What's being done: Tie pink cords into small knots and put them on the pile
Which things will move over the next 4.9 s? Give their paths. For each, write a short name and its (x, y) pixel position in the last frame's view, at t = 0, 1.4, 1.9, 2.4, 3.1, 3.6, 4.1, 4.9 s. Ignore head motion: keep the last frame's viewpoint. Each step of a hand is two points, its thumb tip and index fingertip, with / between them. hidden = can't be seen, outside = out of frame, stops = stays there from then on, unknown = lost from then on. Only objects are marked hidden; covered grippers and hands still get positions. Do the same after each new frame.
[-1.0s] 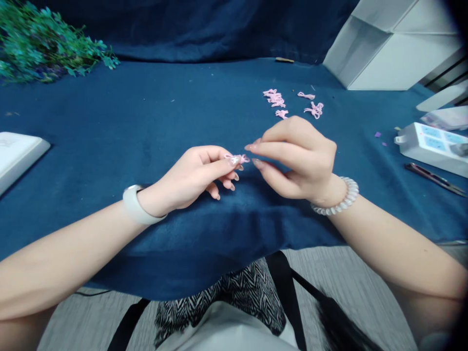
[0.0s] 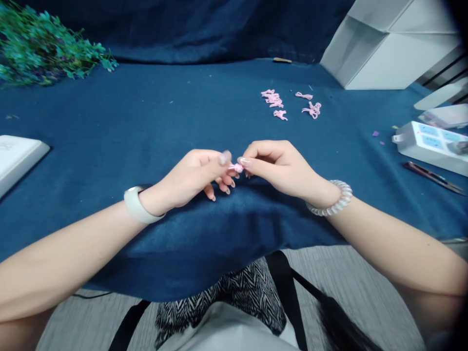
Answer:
left hand: (237, 153)/(236, 176) (245, 174)/(232, 185) (244, 174)/(233, 183) (240, 170)/(237, 181) (240, 162)/(229, 174) (243, 162)/(229, 175) (247, 175)/(232, 185) (236, 163)/(229, 177)
right hand: (237, 163)/(245, 174) (245, 170)/(238, 169) (245, 167)/(243, 170) (237, 166)/(243, 181) (239, 158)/(247, 174) (236, 164)/(244, 176) (233, 169)/(242, 180) (236, 160)/(241, 175)

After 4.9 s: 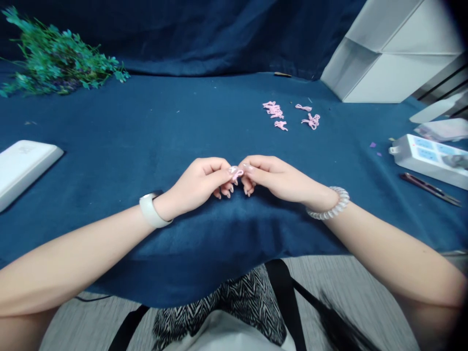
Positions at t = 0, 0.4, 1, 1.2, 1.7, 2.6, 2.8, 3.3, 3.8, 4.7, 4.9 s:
small pink knotted cord: (238, 175) (240, 176) (240, 176) (240, 176) (241, 175) (253, 152) (277, 135) (281, 131) stops
left hand: (238, 171)/(232, 184) (244, 169)/(236, 186) (238, 167)/(235, 185) (238, 168)/(234, 186) (237, 166)/(234, 186) (235, 161)/(233, 178) (234, 162)/(234, 178) (234, 162)/(235, 180) (237, 166)/(235, 184) (245, 215)/(237, 223) (246, 217)/(237, 223)
right hand: (238, 169)/(243, 183) (241, 166)/(242, 181) (239, 170)/(247, 182) (240, 169)/(248, 181) (240, 167)/(250, 181) (249, 152)/(258, 161) (276, 136)/(282, 144) (283, 131)/(284, 132) (297, 119)/(294, 114) (287, 120)/(282, 117) (282, 124)/(280, 123)

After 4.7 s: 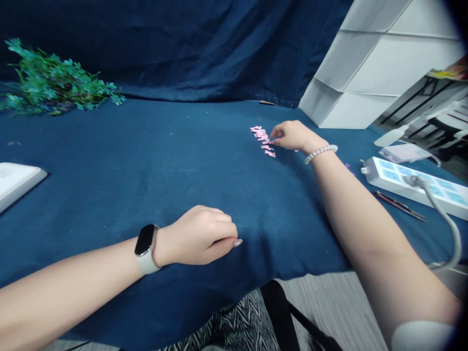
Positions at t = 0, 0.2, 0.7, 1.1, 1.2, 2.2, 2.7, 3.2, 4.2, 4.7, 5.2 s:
small pink knotted cord: (270, 154) (270, 154) (270, 154) (266, 147) (265, 146) (263, 150) stops
left hand: (236, 239)/(228, 246) (237, 240)/(229, 246) (238, 241)/(230, 245) (239, 242)/(231, 243) (240, 242)/(231, 243) (238, 244)/(232, 239) (239, 244)/(232, 240) (234, 209)/(229, 216) (226, 193)/(219, 214) (226, 190)/(220, 212) (223, 190)/(216, 211)
right hand: (273, 143)/(269, 139) (269, 146)/(267, 145) (271, 151)/(273, 150) (265, 148)/(267, 148) (265, 147)/(267, 147) unknown

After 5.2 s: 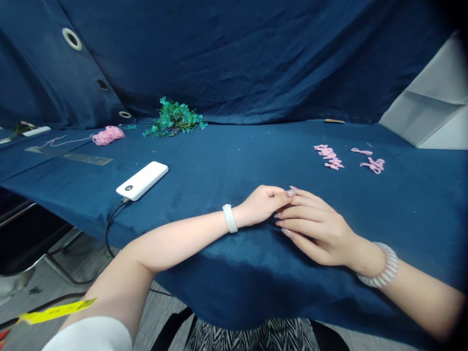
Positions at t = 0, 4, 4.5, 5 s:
right hand: (287, 229)/(279, 228) (246, 228)/(235, 189) (298, 229)/(279, 196) (302, 227)/(283, 208)

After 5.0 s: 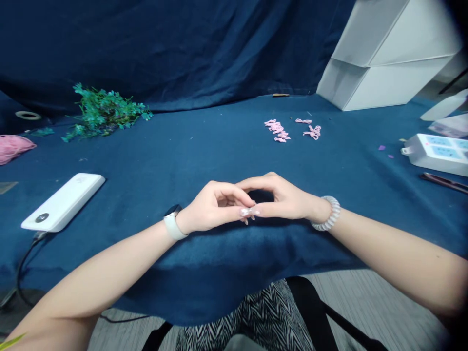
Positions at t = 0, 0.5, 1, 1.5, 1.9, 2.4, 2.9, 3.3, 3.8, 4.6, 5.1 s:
left hand: (253, 215)/(252, 209) (256, 222)/(253, 216) (256, 213)/(255, 214) (252, 209)/(256, 213) (256, 213)/(255, 214) (260, 222)/(255, 217) (259, 226)/(255, 218) (260, 223)/(257, 218) (257, 205)/(254, 213) (252, 191)/(252, 207) (256, 195)/(252, 213)
right hand: (247, 215)/(229, 199) (242, 222)/(230, 205) (242, 213)/(236, 209) (242, 214)/(236, 210) (241, 212)/(236, 208) (240, 220)/(235, 207) (240, 221)/(234, 206) (240, 221)/(235, 206) (240, 209)/(236, 202) (242, 200)/(236, 196) (242, 203)/(237, 197)

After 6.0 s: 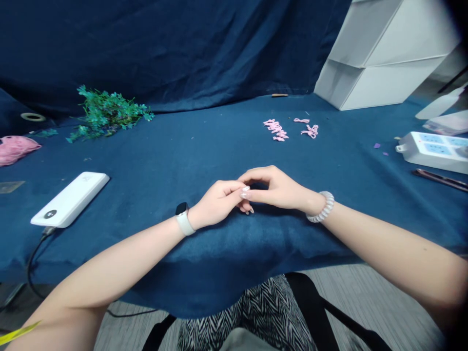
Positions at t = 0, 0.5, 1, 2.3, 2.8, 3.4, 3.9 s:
left hand: (254, 190)/(250, 208) (253, 190)/(250, 208) (252, 193)/(250, 212) (249, 177)/(247, 185) (248, 179)/(245, 183) (247, 162)/(244, 172) (247, 162)/(245, 172)
right hand: (241, 197)/(236, 193) (242, 197)/(236, 193) (241, 199)/(237, 195) (242, 168)/(234, 164) (238, 169)/(232, 163) (235, 166)/(229, 161) (237, 166)/(230, 160)

